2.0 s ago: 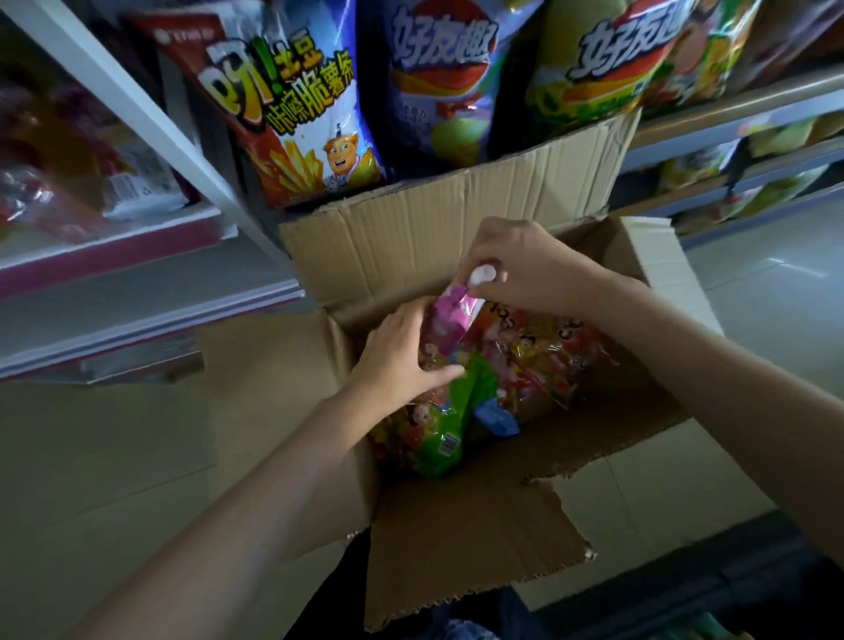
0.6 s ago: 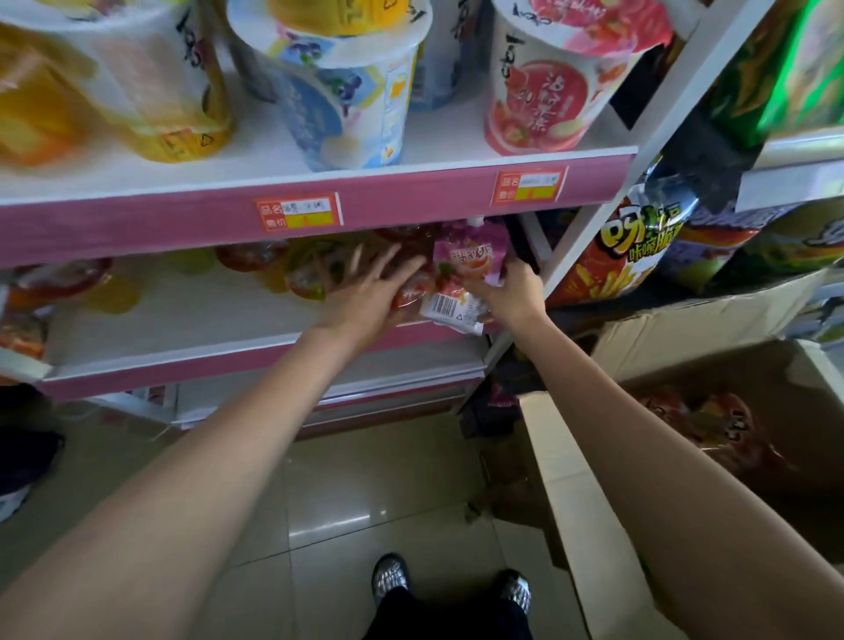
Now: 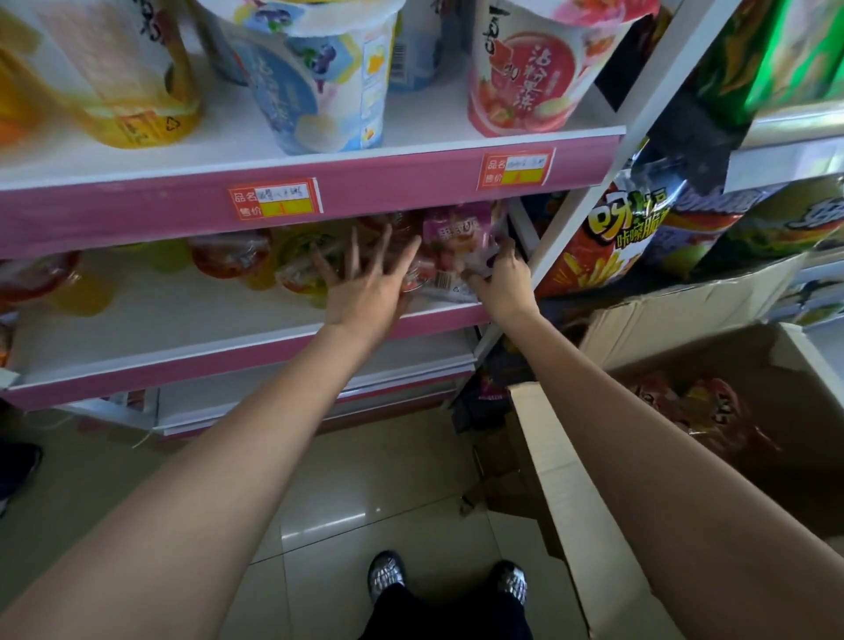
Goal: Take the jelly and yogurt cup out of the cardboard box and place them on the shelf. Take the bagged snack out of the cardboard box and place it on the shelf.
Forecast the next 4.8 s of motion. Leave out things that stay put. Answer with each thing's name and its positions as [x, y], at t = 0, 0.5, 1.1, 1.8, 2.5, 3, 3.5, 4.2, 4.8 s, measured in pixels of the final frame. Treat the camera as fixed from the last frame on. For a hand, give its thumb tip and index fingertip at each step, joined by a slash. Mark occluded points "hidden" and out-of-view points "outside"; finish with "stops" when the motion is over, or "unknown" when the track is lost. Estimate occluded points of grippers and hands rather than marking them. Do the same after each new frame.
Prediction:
yellow and green snack bag: [626, 480] [626, 480] [611, 473] [653, 405] [382, 449] [380, 354] [386, 277] [359, 354] [359, 354]
left hand: [419, 287]/[417, 228] [461, 336]/[475, 304] [585, 416]/[594, 391] [581, 430]/[588, 387] [387, 512]/[334, 419] [367, 367]/[339, 318] [374, 296]/[366, 266] [548, 375]/[567, 360] [744, 383]/[789, 352]
right hand: [464, 274]/[498, 239] [580, 356]/[587, 312] [611, 479]/[606, 425] [679, 407]/[678, 404] [428, 468]/[433, 472] [407, 359]/[412, 366] [402, 295]/[413, 268] [533, 451]/[569, 453] outside

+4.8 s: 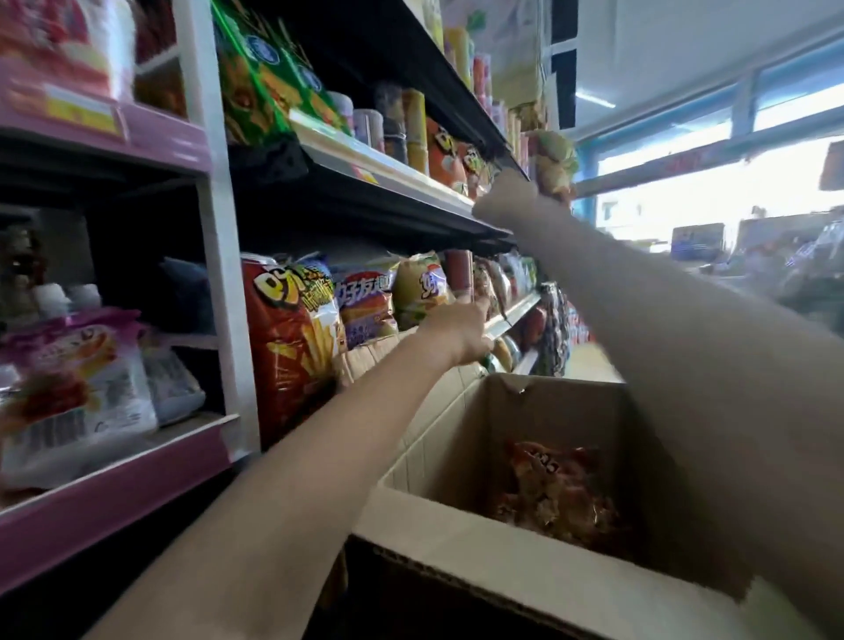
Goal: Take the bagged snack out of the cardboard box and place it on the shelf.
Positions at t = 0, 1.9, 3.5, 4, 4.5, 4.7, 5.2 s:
orange and red jelly bag: [547, 482] outside outside stops
left hand: [489, 338]/[483, 305] outside outside [400, 308]/[413, 275] [494, 346]/[494, 322] [497, 383]/[491, 356] [491, 425]/[490, 403]
right hand: [476, 206]/[492, 188] outside/[204, 565] outside unknown

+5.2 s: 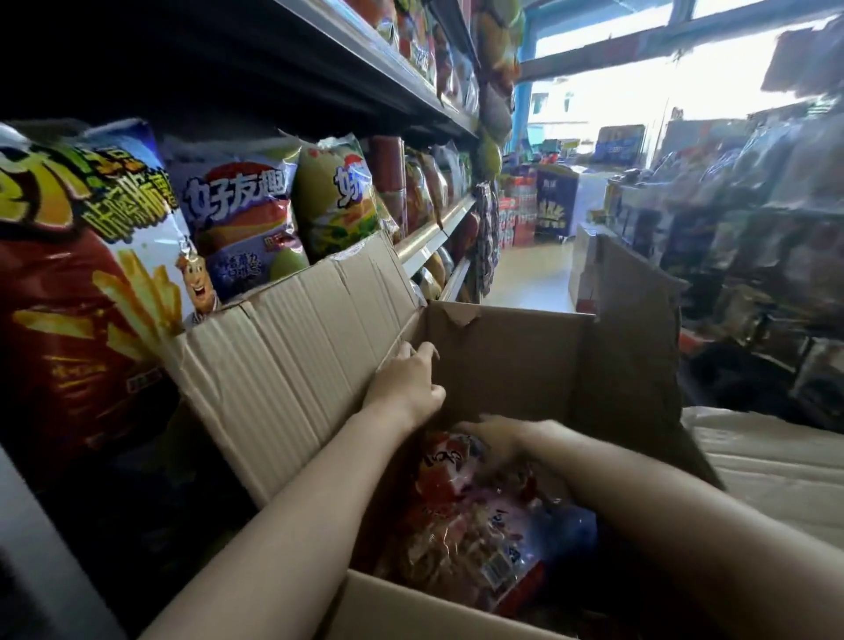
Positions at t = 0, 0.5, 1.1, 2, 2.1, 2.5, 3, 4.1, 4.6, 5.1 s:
red-edged clear bag of pink jellies: [459, 465] [498, 389] hidden hidden hidden hidden hidden hidden hidden hidden
red-edged clear bag of orange jellies: [468, 548] [468, 548] [468, 548] [468, 548] [468, 548] [468, 548] [468, 548] [467, 381] hidden hidden
left hand: [437, 382]/[434, 351] [478, 356]/[453, 316] unknown
right hand: [473, 478]/[454, 425] [490, 330]/[491, 328] unknown

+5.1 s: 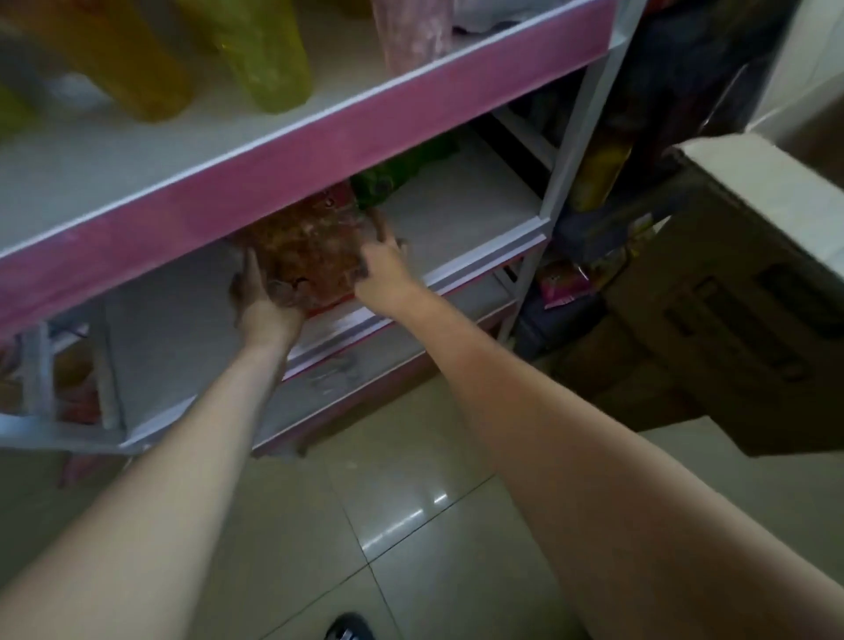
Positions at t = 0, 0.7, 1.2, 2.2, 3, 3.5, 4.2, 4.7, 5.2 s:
red-edged clear bag of orange jellies: [310, 253] [324, 283] stops
orange-topped clear jelly bag: hidden hidden [843, 342] outside [427, 197] [447, 217] stops
pink and blue snack bag: outside outside outside outside outside outside outside [814, 267] outside
left hand: [304, 279]/[253, 241] [602, 172]/[633, 96] outside unknown
right hand: [349, 272]/[338, 232] outside [800, 283]/[803, 289] unknown

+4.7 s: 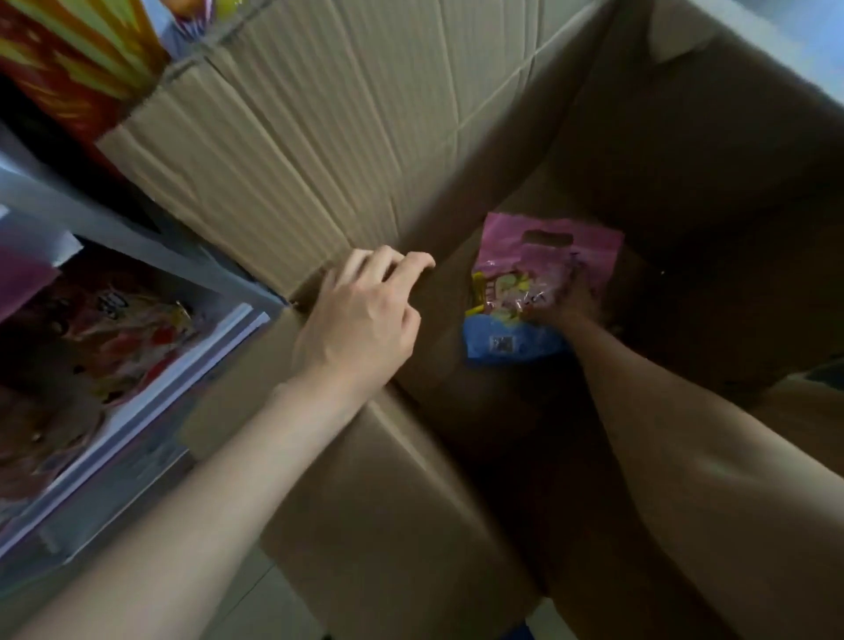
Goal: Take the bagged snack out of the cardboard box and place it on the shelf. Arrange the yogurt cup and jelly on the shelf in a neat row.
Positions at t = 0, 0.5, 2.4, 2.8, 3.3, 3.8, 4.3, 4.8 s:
pink and blue snack bag: [534, 288] [495, 287] outside outside outside hidden hidden hidden
left hand: [401, 299]/[425, 259] [367, 309]/[369, 245] unknown
right hand: [516, 310]/[577, 269] [522, 297]/[528, 248] outside outside unknown

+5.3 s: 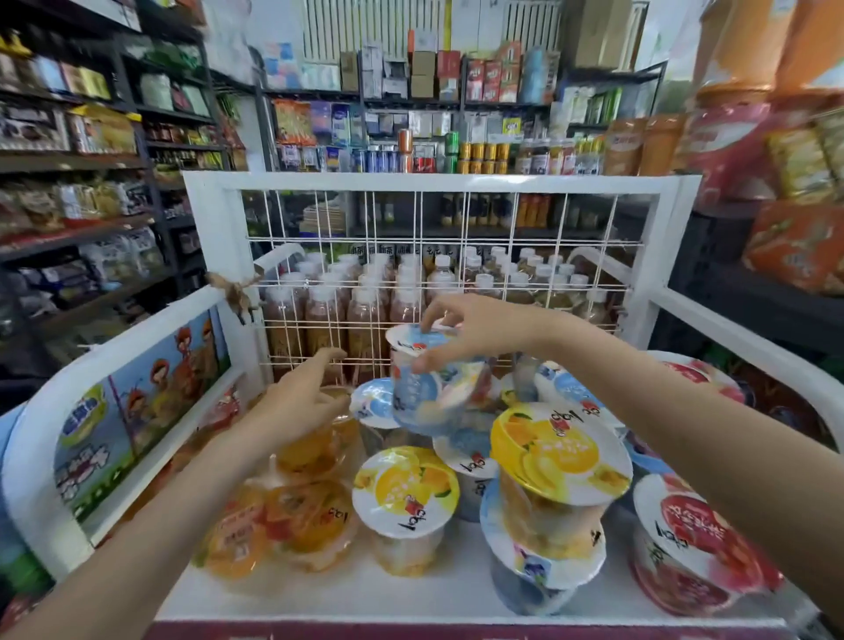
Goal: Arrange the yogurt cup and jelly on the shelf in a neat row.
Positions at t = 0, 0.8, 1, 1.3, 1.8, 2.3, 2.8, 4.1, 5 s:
blue yogurt cup: [435, 377] [387, 360] [394, 360] [396, 352] [393, 349] [371, 351] stops
pink yogurt cup: [460, 345] [459, 350] [471, 330] [473, 337] [481, 350] [423, 347] [310, 347] [315, 373] [315, 373]
orange fruit jelly cup: [314, 442] [314, 442] [314, 442] [314, 442] [314, 442] [300, 434] [257, 404] [234, 408] [234, 408]
yellow yogurt cup: [557, 475] [557, 475] [557, 475] [557, 475] [557, 475] [557, 475] [557, 475] [530, 458] [459, 377]
left hand: [353, 394]/[347, 347] [396, 422]/[396, 346] [374, 448]/[389, 358] [364, 423]/[381, 347] [359, 401]/[373, 343] [353, 410]/[339, 336] [277, 410]/[263, 384] [419, 541]/[444, 431] [457, 374]/[450, 314]
right hand: [412, 359]/[419, 330] [445, 352]/[454, 321] [459, 337]/[468, 300] [462, 346]/[471, 299] [468, 357]/[481, 311] [410, 358]/[414, 301] [284, 359]/[313, 311] [524, 494]/[473, 389] [473, 376]/[466, 325]

